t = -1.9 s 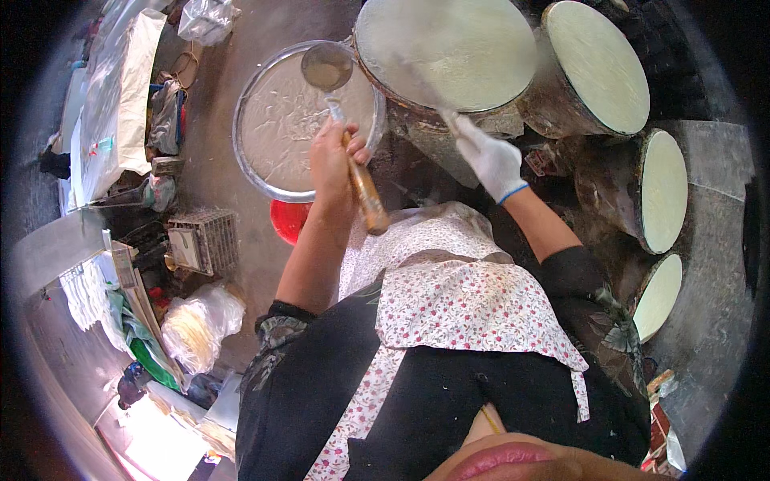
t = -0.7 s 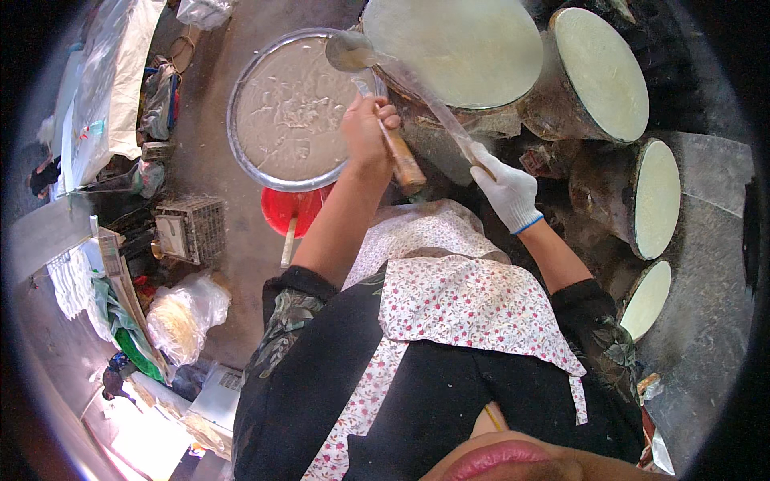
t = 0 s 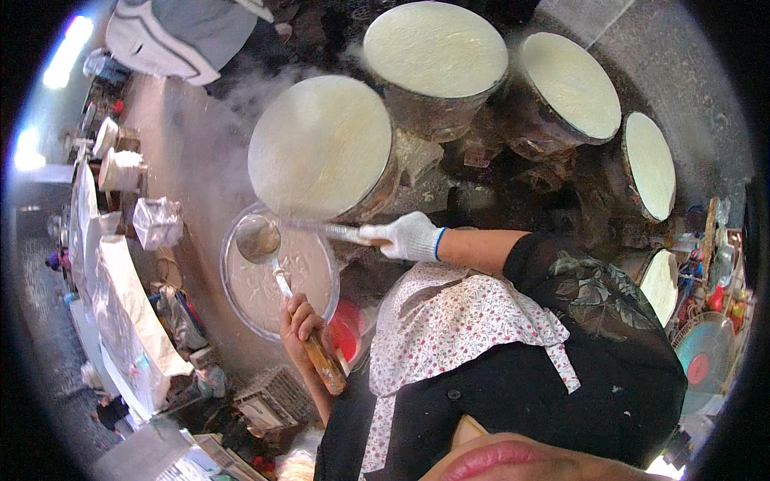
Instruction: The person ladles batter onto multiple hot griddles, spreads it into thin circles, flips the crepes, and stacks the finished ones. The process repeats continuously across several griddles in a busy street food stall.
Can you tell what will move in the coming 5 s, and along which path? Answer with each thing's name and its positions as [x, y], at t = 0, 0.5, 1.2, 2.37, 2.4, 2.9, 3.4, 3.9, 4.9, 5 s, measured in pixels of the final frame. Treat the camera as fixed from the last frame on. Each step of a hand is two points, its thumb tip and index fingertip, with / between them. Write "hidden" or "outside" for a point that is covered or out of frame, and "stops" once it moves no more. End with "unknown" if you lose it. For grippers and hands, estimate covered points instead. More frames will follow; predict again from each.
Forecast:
metal ladle with wooden handle: [289, 292] [316, 199] [312, 192] [528, 185] [536, 193] [585, 252] [584, 241] [585, 286] [555, 336] [554, 337]
long flat spreading spatula: [337, 231] [423, 99] [375, 121] [601, 258] [610, 265] [648, 286] [651, 329] [608, 374] [609, 360] [609, 362]
thin round cooked crepe: [659, 286] [659, 286] [659, 286] [659, 286] [659, 286] [659, 286] [656, 297] [613, 340] [610, 350] [610, 350]
left hand: [282, 298]/[285, 304] [303, 209]/[318, 190] [299, 201]/[310, 202] [520, 178]/[533, 186] [532, 187]/[543, 194] [585, 247]/[589, 253] [584, 237]/[587, 242] [586, 282]/[591, 282] [557, 335]/[564, 328] [556, 337]/[562, 328]
right hand: [383, 247]/[362, 233] [438, 118]/[426, 113] [418, 155]/[404, 131] [564, 285]/[567, 274] [575, 294]/[578, 284] [625, 304]/[623, 307] [641, 327]/[646, 322] [584, 376]/[591, 372] stops

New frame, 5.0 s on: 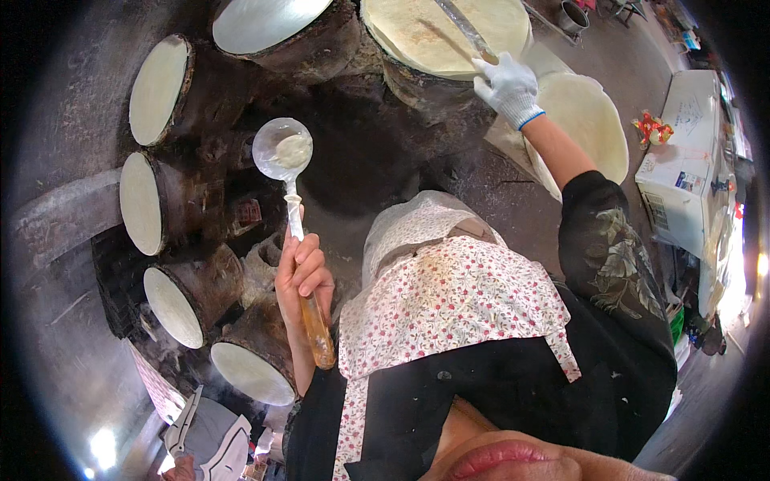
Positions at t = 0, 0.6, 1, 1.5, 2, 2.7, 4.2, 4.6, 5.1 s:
metal ladle with wooden handle: [296, 232] [302, 224] [307, 216] [368, 251] [323, 268] [317, 339] [363, 415] [379, 403] [355, 432]
long flat spreading spatula: [466, 29] [494, 1] [657, 113] [627, 179] [637, 203] [314, 138] [329, 352] [342, 405] [345, 426]
thin round cooked crepe: [444, 29] [436, 3] [585, 89] [612, 129] [609, 294] stops
left hand: [287, 238]/[297, 210] [293, 229]/[304, 204] [296, 227]/[310, 198] [353, 261]/[371, 228] [317, 278]/[322, 243] [323, 351]/[317, 344] [359, 420]/[354, 415] [375, 403]/[374, 397] [356, 433]/[360, 436]
right hand: [477, 77]/[477, 62] [491, 34]/[489, 27] [664, 74]/[656, 69] [620, 164]/[619, 163] [620, 175]/[622, 178] [355, 117]/[359, 113] [364, 337]/[341, 339] [351, 397]/[345, 396] [359, 416]/[350, 414]

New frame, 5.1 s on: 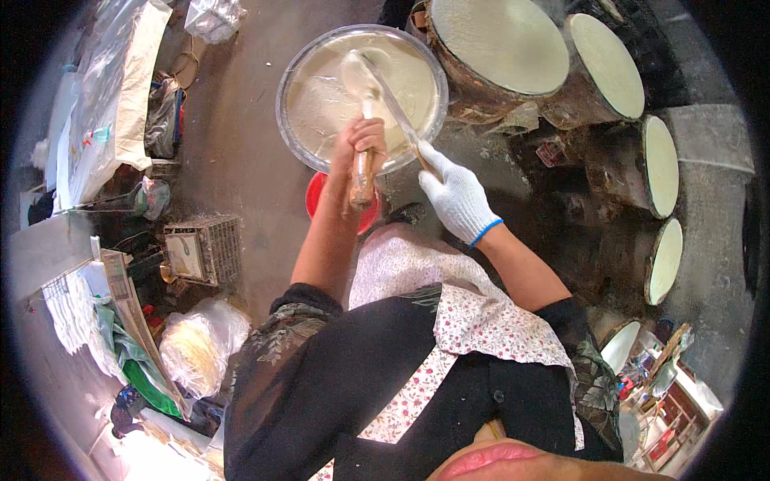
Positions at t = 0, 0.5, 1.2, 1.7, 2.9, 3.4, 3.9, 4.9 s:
metal ladle with wooden handle: [366, 118] [341, 132] [343, 106] [173, 49] [621, 154] [626, 383] [527, 413] [577, 405]
long flat spreading spatula: [399, 117] [394, 115] [378, 122] outside [636, 232] [535, 425] [488, 419] [517, 434]
left hand: [359, 116]/[352, 122] [341, 124]/[337, 111] [335, 97]/[329, 120] outside/[123, 68] [622, 147]/[619, 146] [627, 382]/[630, 376] [524, 417]/[520, 421] [580, 399]/[575, 409]
right hand: [427, 177]/[424, 148] [414, 153]/[413, 136] [401, 188]/[402, 152] [379, 134]/[370, 61] [583, 271]/[603, 260] [518, 412]/[520, 417] [496, 397]/[484, 404] [523, 413]/[511, 418]

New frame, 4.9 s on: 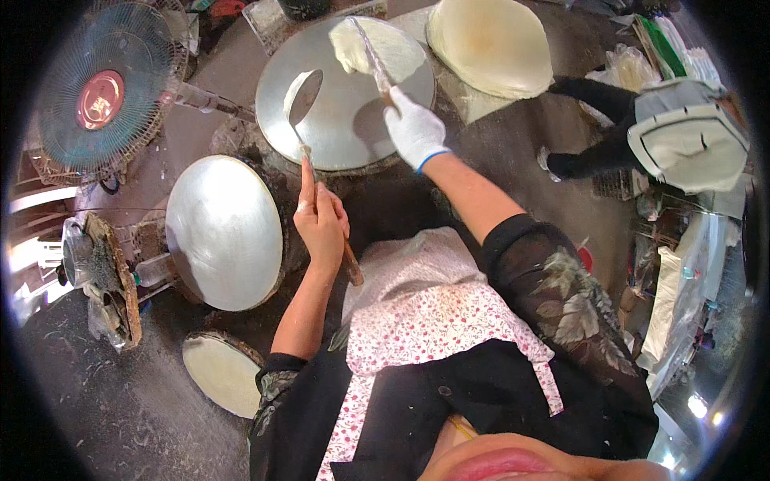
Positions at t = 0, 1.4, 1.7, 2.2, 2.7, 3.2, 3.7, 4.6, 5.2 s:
metal ladle with wooden handle: [312, 171] [324, 217] [345, 218] [367, 226] [377, 233] [374, 255] [293, 187] [229, 333] [253, 343]
long flat spreading spatula: [375, 63] [350, 61] [332, 77] [381, 46] [326, 83] [335, 99] [365, 77] [278, 169] [288, 157]
left hand: [320, 190]/[303, 157] [346, 245]/[317, 217] [370, 245]/[338, 221] [396, 246]/[361, 228] [404, 251]/[369, 239] [398, 267]/[364, 254] [311, 193]/[283, 180] [292, 342]/[232, 327] [293, 361]/[242, 347]
right hand: [399, 115]/[404, 95] [387, 86]/[381, 69] [378, 88]/[364, 74] [392, 67]/[373, 58] [386, 83]/[364, 76] [388, 84]/[366, 82] [402, 68]/[382, 65] [335, 201]/[295, 169] [340, 190]/[316, 156]

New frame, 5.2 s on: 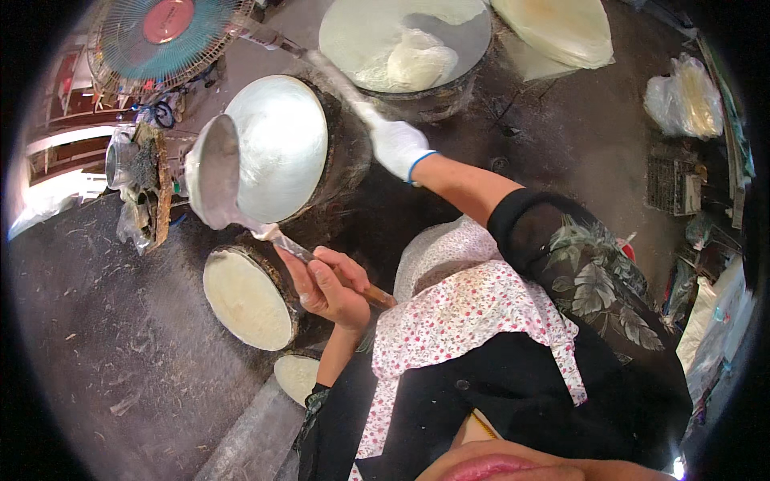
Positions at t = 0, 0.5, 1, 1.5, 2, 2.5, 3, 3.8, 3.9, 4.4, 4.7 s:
metal ladle with wooden handle: [277, 237] [303, 205] [337, 166] [370, 133] [392, 116] [394, 76] [382, 105] [272, 186] [276, 161] [285, 132] [239, 193]
long flat spreading spatula: [348, 91] [398, 97] [461, 46] [444, 15] [444, 38] [477, 25] [474, 37] [404, 73] [370, 96] [350, 122] [290, 117]
left hand: [311, 262]/[265, 240] [329, 236]/[290, 205] [365, 201]/[327, 165] [398, 167]/[358, 132] [407, 135]/[378, 111] [392, 62]/[388, 56] [366, 108]/[370, 121] [267, 175]/[267, 192] [270, 153]/[273, 164] [288, 139]/[278, 122] [242, 191]/[230, 180]
right hand: [394, 128]/[375, 95] [435, 132]/[420, 100] [480, 87]/[470, 67] [485, 70]/[473, 50] [483, 73]/[477, 62] [503, 68]/[499, 54] [503, 75]/[496, 63] [447, 117]/[442, 93] [410, 149]/[408, 114] [376, 172]/[379, 146] [326, 152]/[326, 129]

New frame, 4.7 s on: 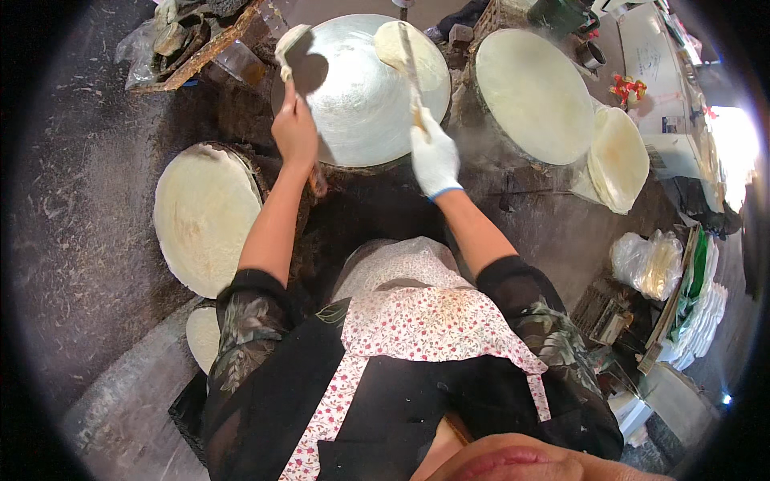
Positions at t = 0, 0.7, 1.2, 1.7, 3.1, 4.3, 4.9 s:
metal ladle with wooden handle: [294, 102] [306, 174] [296, 185] [313, 196] [353, 234] [347, 214] [225, 305]
long flat spreading spatula: [411, 78] [388, 68] [401, 64] [346, 77] [335, 90] [402, 126] [286, 139]
left hand: [301, 103]/[294, 82] [315, 199]/[305, 168] [311, 214]/[298, 183] [330, 221]/[312, 194] [377, 252]/[353, 237] [362, 232]/[342, 213] [261, 327]/[215, 302]
right hand: [421, 135]/[430, 115] [407, 114]/[412, 96] [404, 104]/[405, 88] [391, 105]/[382, 91] [389, 96]/[374, 92] [466, 130]/[448, 115] [314, 190]/[305, 160]

